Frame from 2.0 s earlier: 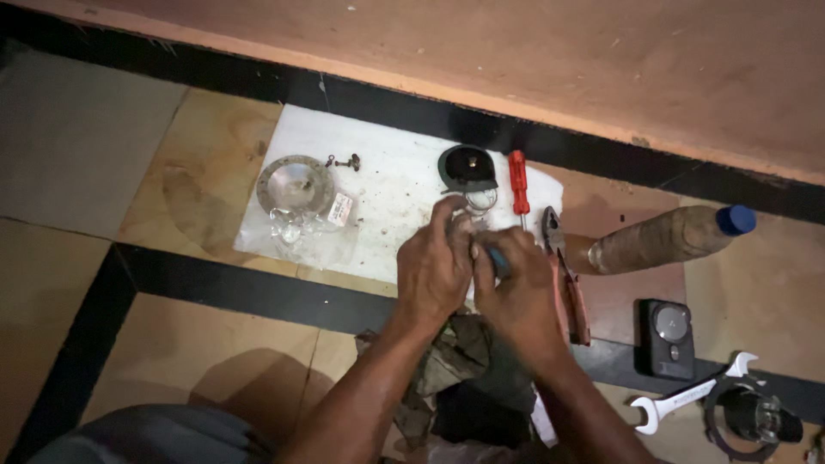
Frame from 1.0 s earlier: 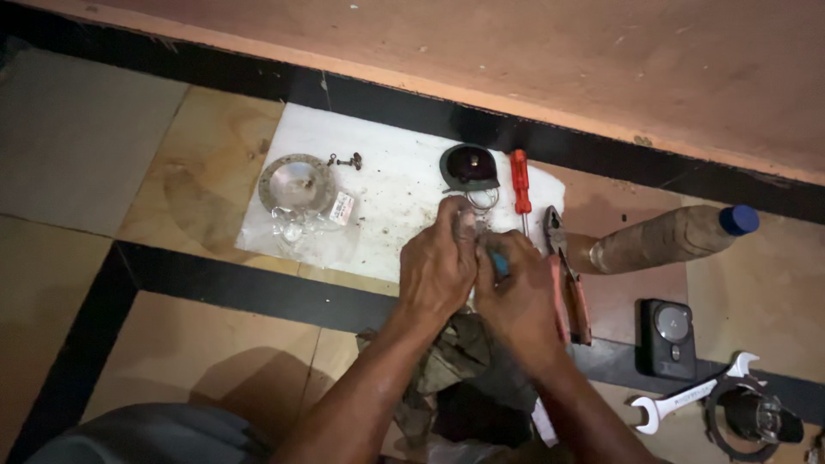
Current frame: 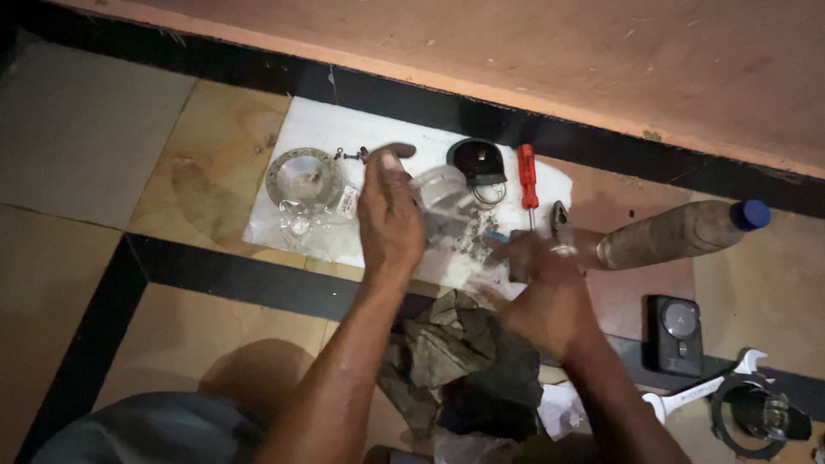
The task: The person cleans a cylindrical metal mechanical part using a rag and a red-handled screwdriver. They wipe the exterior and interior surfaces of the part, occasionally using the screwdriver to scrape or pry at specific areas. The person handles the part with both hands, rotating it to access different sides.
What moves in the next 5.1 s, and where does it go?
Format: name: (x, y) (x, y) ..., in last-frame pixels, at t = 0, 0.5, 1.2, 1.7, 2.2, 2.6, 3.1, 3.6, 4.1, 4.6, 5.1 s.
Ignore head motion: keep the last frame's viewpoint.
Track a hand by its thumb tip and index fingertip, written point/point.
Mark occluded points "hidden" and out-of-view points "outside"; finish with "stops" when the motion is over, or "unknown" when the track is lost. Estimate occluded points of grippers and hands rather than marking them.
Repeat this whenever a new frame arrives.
cylindrical silver metal part: (441, 204) (482, 237) (468, 242) (470, 245) (456, 238) (446, 236) (430, 220) (480, 241) (470, 212) (583, 208) (563, 227)
olive-green rag: (438, 351) (494, 296) (501, 270) (518, 293) (516, 287) (497, 293) (462, 317) (517, 296) (451, 311) (460, 285) (507, 218)
left hand: (389, 154)/(409, 149) (472, 195)/(489, 189) (435, 177)/(477, 180) (403, 166)/(454, 171) (373, 161)/(427, 154) (380, 168)/(429, 166) (344, 159)/(397, 138) (409, 237)/(450, 209) (401, 196)/(437, 179) (492, 275)/(482, 267) (521, 231)/(531, 217)
right hand: (480, 291)/(497, 251) (548, 270)/(560, 219) (500, 273)/(509, 243) (534, 254)/(551, 226) (600, 241)/(570, 226) (525, 256)/(520, 229) (490, 294)/(487, 284) (517, 289)/(514, 260) (514, 254)/(483, 232) (638, 205)/(582, 180) (615, 216)/(566, 188)

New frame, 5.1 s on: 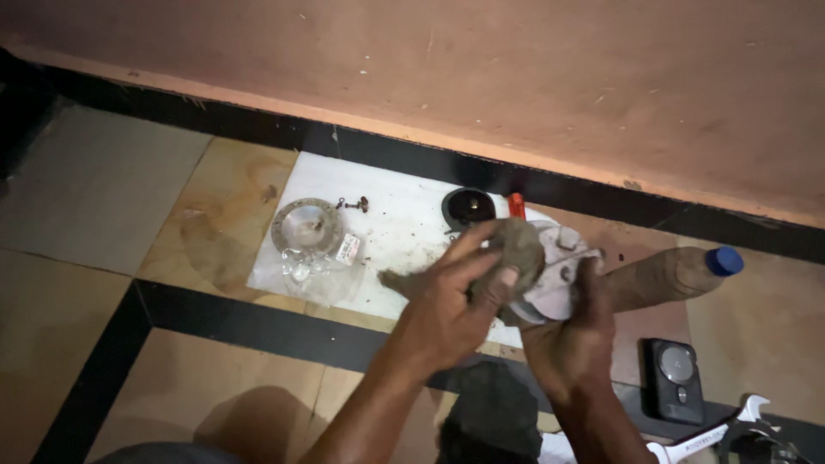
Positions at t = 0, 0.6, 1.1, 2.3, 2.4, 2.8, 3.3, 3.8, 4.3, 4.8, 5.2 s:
cylindrical silver metal part: (552, 272) (560, 269) (594, 269) (542, 311) (528, 300) (568, 294) (604, 262) (479, 276) (470, 279) (468, 302) (463, 303)
olive-green rag: (496, 264) (502, 250) (532, 254) (503, 279) (475, 253) (520, 282) (419, 399) (434, 399) stops
small blue-handled scraper tool: hidden hidden hidden hidden hidden hidden (502, 293) (515, 284) (525, 277) (522, 292) (526, 305)
left hand: (509, 277)/(521, 263) (502, 265)/(521, 244) (524, 278)/(544, 272) (517, 289)/(524, 280) (460, 231)/(475, 225) (500, 299)/(512, 293) (481, 363)/(439, 364) (477, 307)/(480, 269) (482, 304)/(469, 280) (473, 323)/(466, 284) (471, 325)/(461, 295)
right hand: (599, 261)/(552, 235) (596, 270)/(584, 248) (645, 268)/(605, 242) (541, 315)/(539, 283) (574, 314)/(544, 274) (625, 279)/(593, 250) (666, 250)/(626, 229) (546, 275)/(519, 287) (525, 291)/(523, 279) (507, 293)/(505, 278) (499, 298)/(502, 287)

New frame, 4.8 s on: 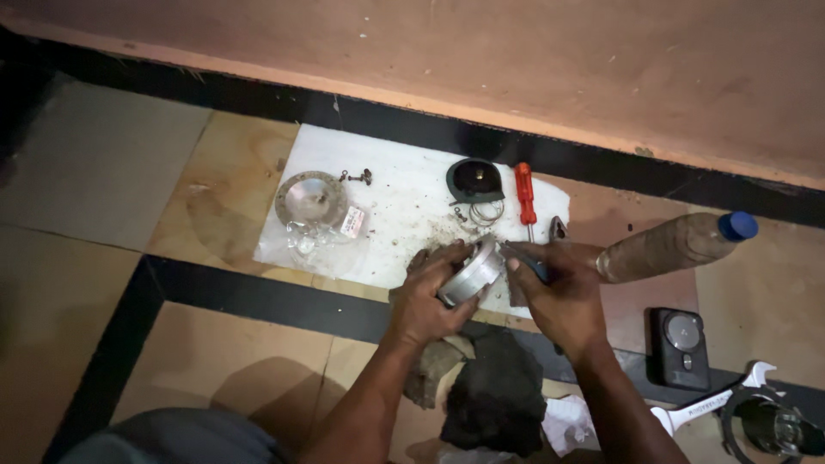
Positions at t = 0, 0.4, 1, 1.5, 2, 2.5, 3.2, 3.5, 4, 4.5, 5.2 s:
small blue-handled scraper tool: (526, 262) (529, 274) (516, 279) (518, 279) (519, 276) (523, 275) (526, 278) (523, 271) (513, 281) (510, 273) (517, 258)
right hand: (511, 263)/(509, 248) (502, 268)/(506, 257) (495, 268)/(498, 260) (496, 264)/(498, 257) (498, 264)/(499, 256) (502, 266)/(503, 256) (502, 269)/(500, 259) (502, 265)/(503, 257) (489, 276)/(490, 267) (487, 259)/(496, 258) (498, 254)/(497, 243)

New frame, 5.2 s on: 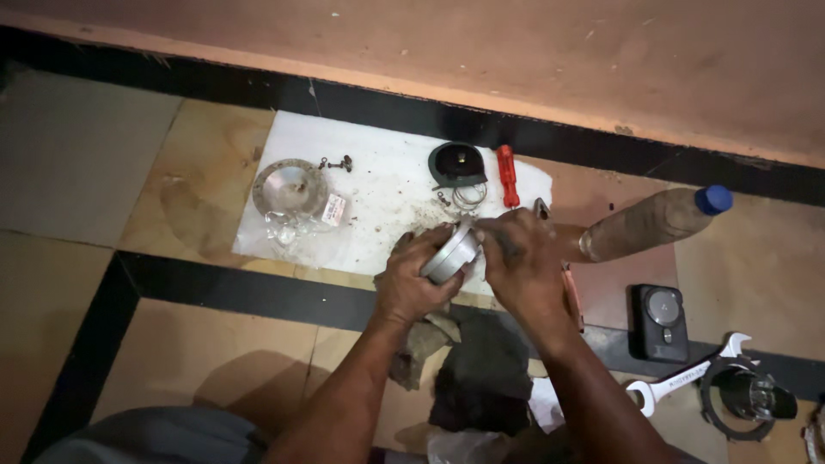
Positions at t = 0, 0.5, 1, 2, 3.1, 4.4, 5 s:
cylindrical silver metal part: (450, 253) (451, 254) (450, 256) (453, 242) (461, 264) (458, 257) (457, 269)
small blue-handled scraper tool: (500, 241) (500, 241) (502, 245) (517, 229) (501, 243) (496, 229) (486, 231)
left hand: (461, 271)/(449, 245) (462, 272)/(448, 247) (461, 269)/(447, 232) (456, 237)/(448, 211) (469, 293)/(469, 245) (458, 277)/(461, 234) (463, 288)/(469, 250)
right hand: (482, 238)/(480, 226) (484, 238)/(485, 230) (491, 232)/(495, 221) (515, 236)/(514, 229) (505, 248)/(499, 255) (506, 238)/(500, 243) (488, 238)/(483, 237)

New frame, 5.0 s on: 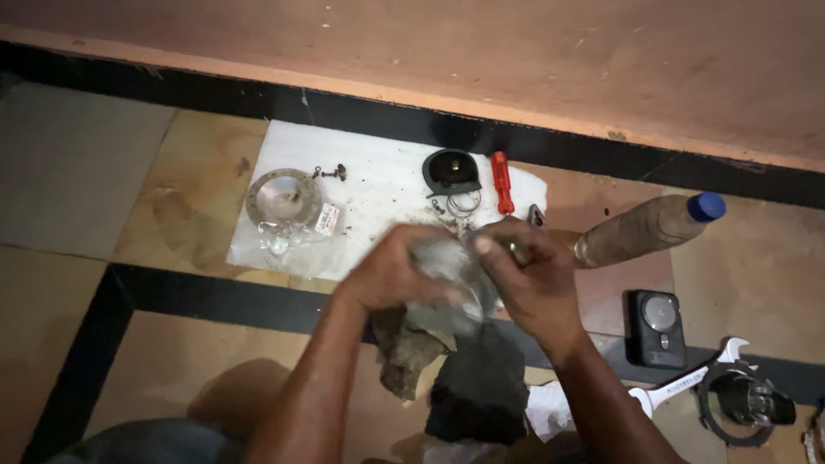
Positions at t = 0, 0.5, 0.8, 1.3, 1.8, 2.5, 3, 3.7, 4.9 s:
cylindrical silver metal part: (451, 278) (450, 284) (458, 293) (445, 276) (459, 292) (445, 270) (465, 293) (440, 254) (465, 273)
small blue-handled scraper tool: (480, 240) (480, 245) (473, 255) (481, 261) (473, 263) (489, 261) (470, 258) (490, 236) (502, 229)
left hand: (457, 298)/(464, 259) (454, 302)/(460, 256) (463, 326)/(471, 276) (453, 318)/(462, 272) (459, 335)/(471, 286) (458, 313)/(466, 262) (460, 327)/(471, 276) (419, 251)/(435, 220) (445, 244)/(462, 220)
right hand: (482, 247)/(477, 246) (478, 250)/(472, 252) (478, 263)/(475, 262) (482, 267)/(479, 263) (483, 276)/(482, 273) (489, 267)/(486, 265) (484, 262)/(483, 258) (497, 246)/(491, 245) (513, 231)/(497, 239)

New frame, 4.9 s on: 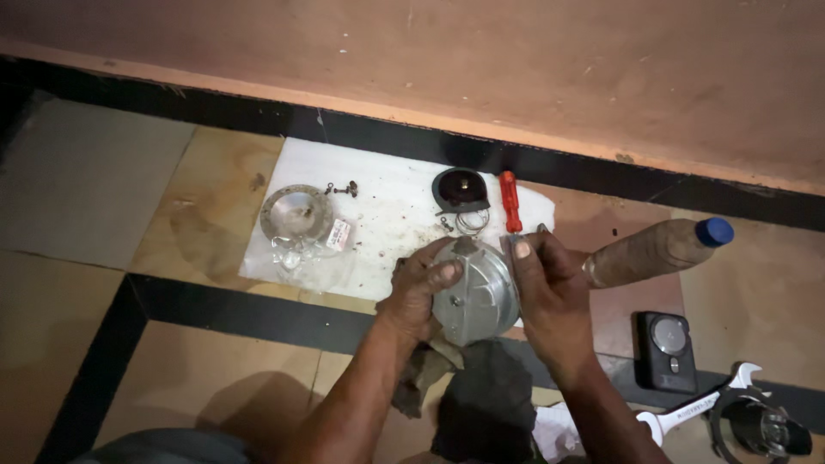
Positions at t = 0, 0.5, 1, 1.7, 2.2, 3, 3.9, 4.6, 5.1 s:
cylindrical silver metal part: (474, 290) (452, 266) (446, 265) (452, 257) (467, 256) (442, 252) (453, 279) (465, 299) (458, 273)
small blue-handled scraper tool: (511, 247) (504, 257) (494, 269) (512, 252) (525, 238) (483, 289) (476, 271) (489, 252) (499, 264)
left hand: (455, 262)/(471, 238) (415, 239)/(447, 219) (422, 247)/(441, 223) (413, 262)/(450, 212) (402, 229)/(467, 213) (412, 226)/(453, 206) (426, 215)/(490, 239) (440, 229)/(483, 253) (431, 215)/(479, 238)
right hand: (522, 250)/(506, 258) (504, 266)/(499, 269) (508, 271)/(502, 273) (510, 262)/(511, 260) (533, 240)/(533, 238) (467, 278)/(479, 277) (486, 276)/(486, 270) (485, 267)/(486, 260) (502, 258)/(500, 259)

